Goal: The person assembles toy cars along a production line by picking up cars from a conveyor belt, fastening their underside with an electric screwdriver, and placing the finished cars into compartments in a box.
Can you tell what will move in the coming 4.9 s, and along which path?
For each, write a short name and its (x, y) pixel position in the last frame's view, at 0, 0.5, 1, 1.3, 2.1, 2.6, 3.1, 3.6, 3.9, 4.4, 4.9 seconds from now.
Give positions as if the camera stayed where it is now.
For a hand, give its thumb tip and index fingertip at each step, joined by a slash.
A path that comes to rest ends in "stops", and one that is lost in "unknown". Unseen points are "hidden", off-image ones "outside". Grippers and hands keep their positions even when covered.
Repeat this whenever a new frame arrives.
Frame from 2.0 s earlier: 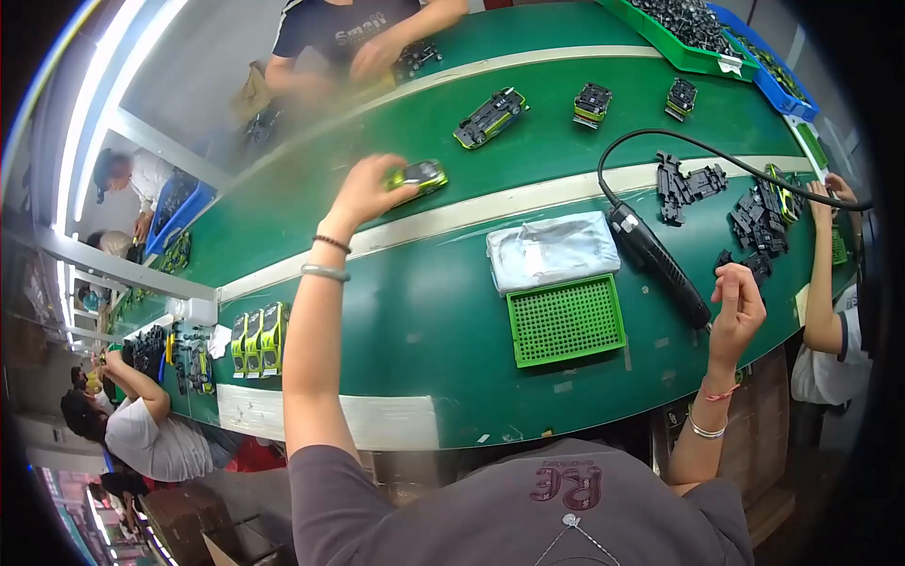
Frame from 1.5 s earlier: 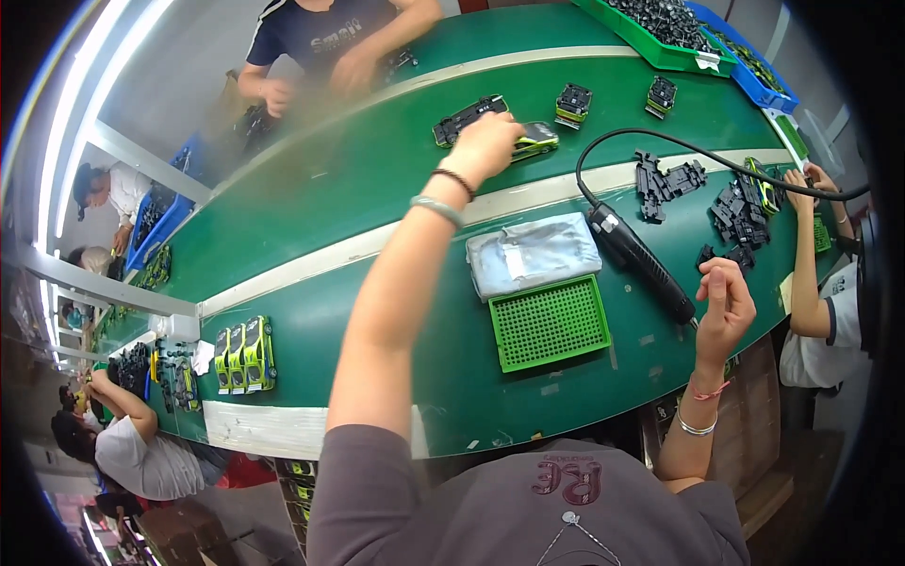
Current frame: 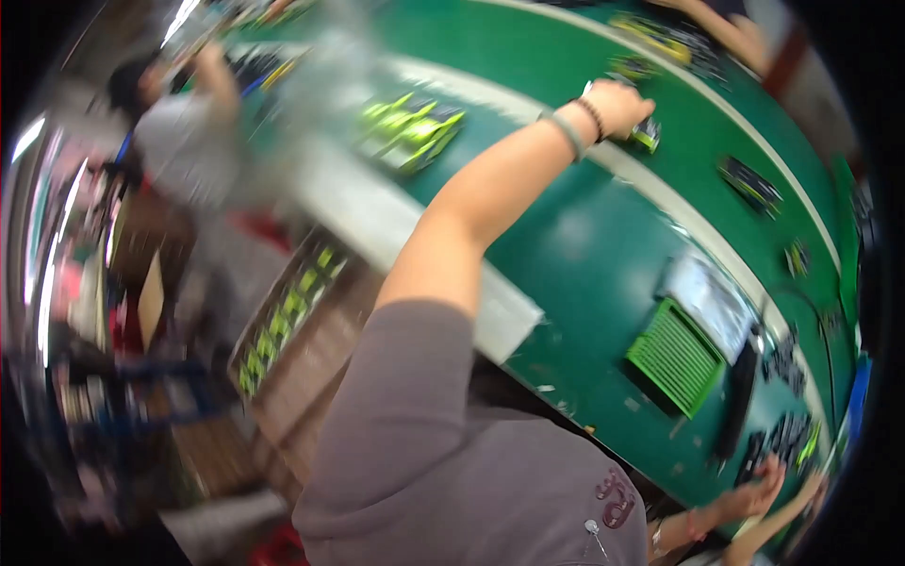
lime green and black toy car: (636, 129) (280, 274) (350, 321) (371, 340) hidden hidden hidden hidden hidden hidden hidden
lime green and black toy car: (751, 185) (751, 185) (751, 185) (751, 185) (758, 205) (724, 316) stops
black corded electric screwdriver: (737, 396) (737, 396) (737, 396) (737, 396) (739, 376) (759, 372) (792, 428) (787, 454) (794, 393) (783, 384) (813, 415)
left hand: (627, 133)/(641, 112) (289, 283)/(273, 277) (339, 276)/(332, 286) (383, 155)/(380, 159) (737, 210)/(753, 188) (689, 314)/(723, 299) (688, 312)/(719, 297) (690, 317)/(722, 299) stops
right hand: (773, 473)/(778, 459) (795, 429)/(782, 426) (780, 460)/(781, 446) (749, 394)/(767, 390) (719, 395)/(747, 395) (740, 392)/(757, 395) (768, 436)/(784, 401) (758, 499)/(773, 400) (767, 450)/(743, 351) (757, 434)/(733, 343) (774, 483)/(779, 364)

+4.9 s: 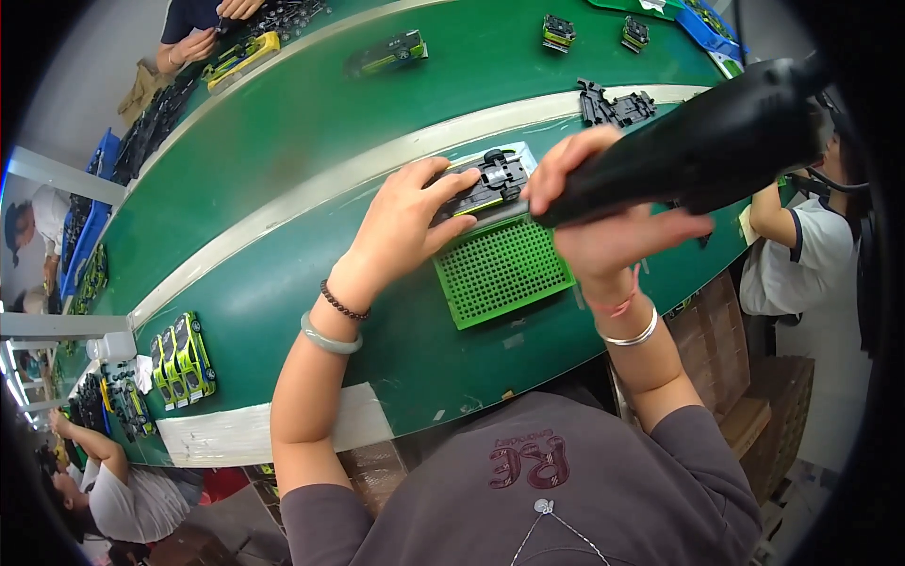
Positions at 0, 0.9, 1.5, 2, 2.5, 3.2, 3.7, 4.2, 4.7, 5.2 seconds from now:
lime green and black toy car: (477, 185) (474, 186) (471, 183) (466, 185) (460, 188) (457, 196) (465, 188) (295, 164) (359, 118) (397, 94)
black corded electric screwdriver: (679, 149) (574, 59) (653, 142) (585, 157) (623, 139) (447, 67) (410, 83) (687, 139) (664, 154) (660, 156)
right hand: (720, 246)/(573, 160) (608, 87)/(516, 109) (701, 230)/(541, 162) (621, 228)/(499, 195) (675, 214)/(518, 166) (501, 132)/(393, 142) (440, 134)/(384, 164) (715, 200)/(612, 141) (682, 202)/(607, 165) (681, 205)/(607, 163)

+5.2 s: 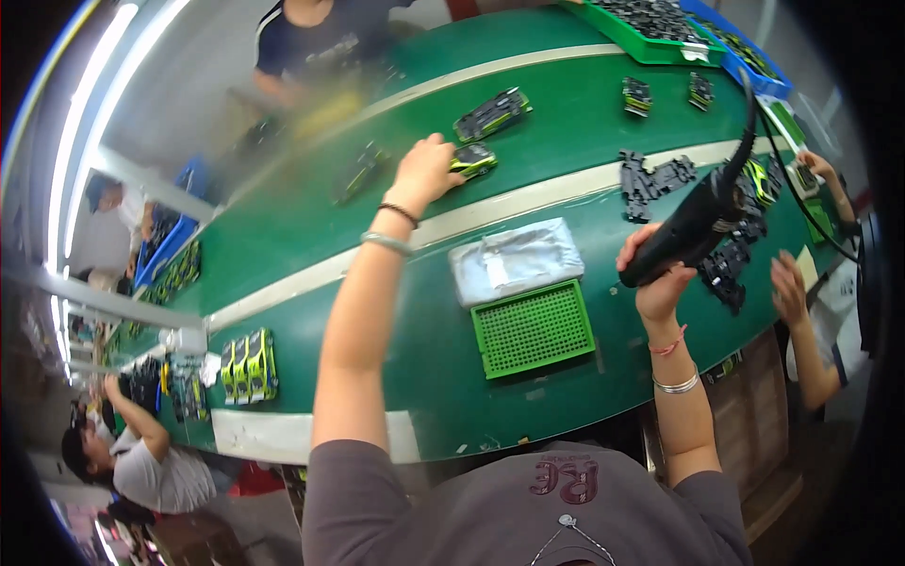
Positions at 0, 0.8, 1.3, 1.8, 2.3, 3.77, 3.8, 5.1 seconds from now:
lime green and black toy car: (464, 163) (237, 358) (251, 467) (283, 407) (336, 321) (335, 329) stops
black corded electric screwdriver: (682, 229) (696, 208) (671, 204) (634, 212) (627, 204) (619, 210) stops
left hand: (457, 182)/(449, 154) (250, 381)/(227, 365) (264, 468)/(251, 463) (272, 326)/(278, 304) (309, 327)/(339, 309) (336, 341)/(338, 320) (333, 340)/(339, 320) (311, 334)/(343, 317)
right hand: (697, 277)/(638, 237) (722, 232)/(663, 203) (714, 236)/(653, 205) (645, 261)/(613, 243) (636, 246)/(610, 243) (630, 259)/(607, 238) stops

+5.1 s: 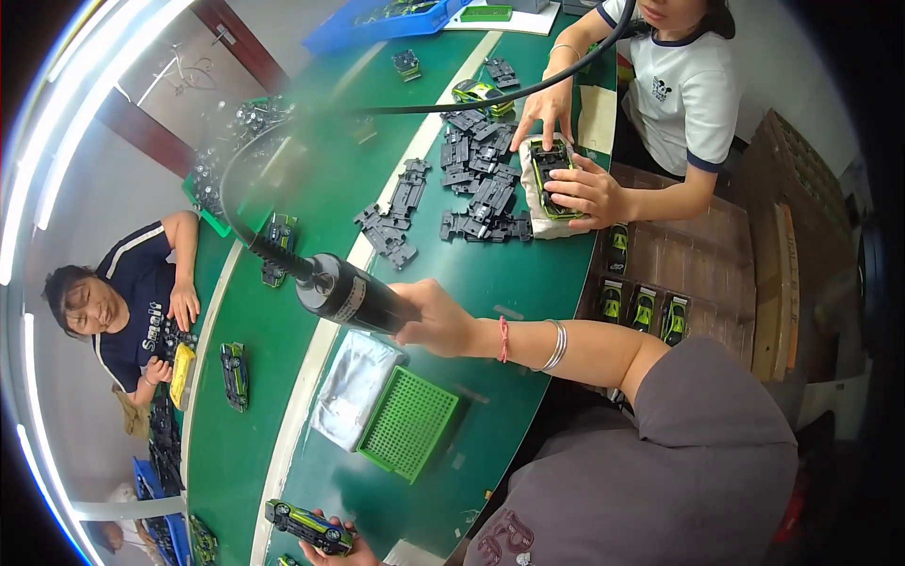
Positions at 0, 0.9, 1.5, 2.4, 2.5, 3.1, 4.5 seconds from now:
lime green and black toy car: (308, 526) (309, 527) (312, 516) (321, 457) (323, 454) (308, 471) (243, 437)
black corded electric screwdriver: (359, 299) (360, 297) (366, 276) (403, 296) stops
left hand: (299, 541)/(307, 514) (302, 542)/(308, 515) (303, 532)/(302, 504) (338, 457)/(313, 440) (338, 459)/(312, 443) (308, 483)/(297, 459) (261, 446)/(236, 431)
right hand: (387, 337)/(385, 322) (388, 336)/(384, 321) (388, 302)/(414, 274) (347, 453)/(319, 423) (346, 456)/(318, 424) (350, 471)/(325, 450) (359, 465)/(353, 456)

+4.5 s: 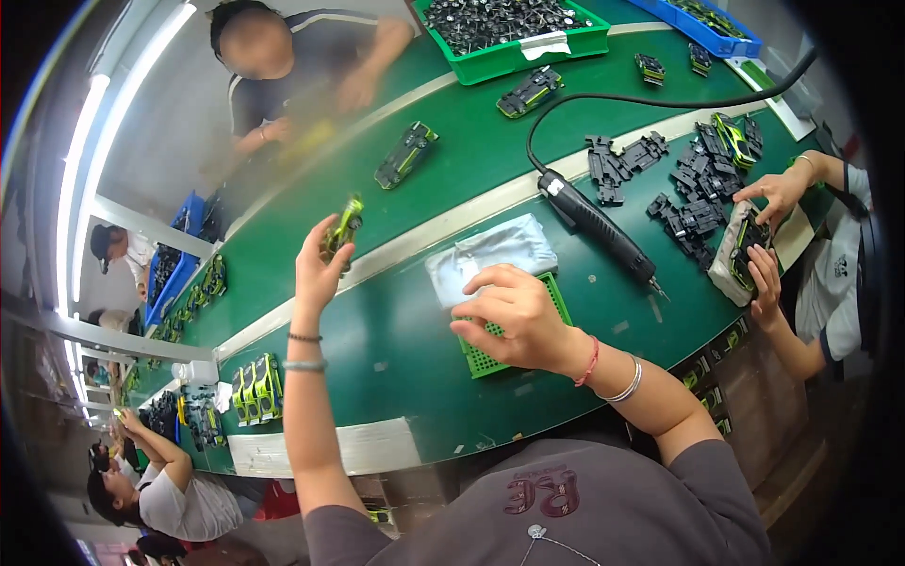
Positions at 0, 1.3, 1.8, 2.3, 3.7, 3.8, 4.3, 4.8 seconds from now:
lime green and black toy car: (341, 229) (250, 316) (250, 465) (371, 493) hidden hidden hidden hidden
black corded electric screwdriver: (597, 226) (597, 226) (597, 226) (597, 226) (584, 224) (590, 218) (583, 212) (637, 213)
lime green and black toy car: (406, 154) (406, 154) (406, 154) (406, 154) (434, 203) (450, 218) (492, 257) (485, 259)
left hand: (352, 248)/(338, 219) (254, 341)/(236, 325) (266, 479)/(251, 480) (360, 496)/(362, 498) (421, 225)/(411, 197) (433, 250)/(425, 216) (478, 291)/(483, 254) (486, 282)/(487, 253)
right hand: (460, 328)/(463, 317) (478, 321)/(480, 320) (502, 283)/(501, 279) (570, 241)/(559, 240) (593, 262)/(611, 224) (592, 252)/(613, 210) (589, 240)/(608, 207) (611, 248)/(620, 207)

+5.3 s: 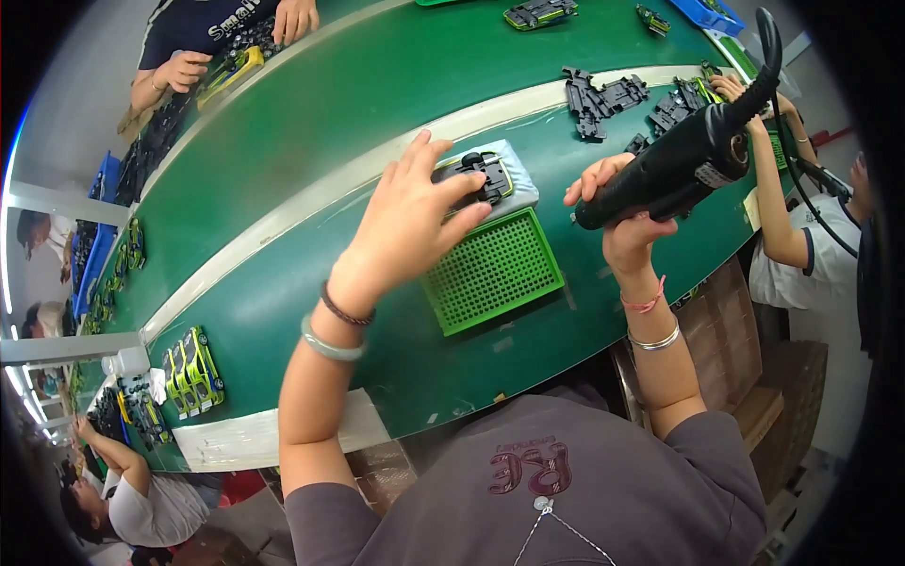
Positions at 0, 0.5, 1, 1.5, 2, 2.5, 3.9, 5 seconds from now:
black corded electric screwdriver: (662, 170) (665, 165) (660, 166) (675, 147) (543, 133) (536, 140) (605, 72) (558, 140)
lime green and black toy car: (464, 184) (453, 192) (466, 189) (451, 190) (436, 188) (432, 189) (448, 190) (434, 189)
left hand: (467, 203)/(478, 172) (495, 169)/(473, 153) (449, 221)/(459, 184) stops
right hand: (681, 240)/(600, 175) (690, 228)/(595, 176) (678, 234)/(595, 173) (712, 228)/(589, 149) (605, 205)/(459, 187) (583, 210)/(457, 189) (652, 137)/(525, 96) (611, 221)/(457, 189)

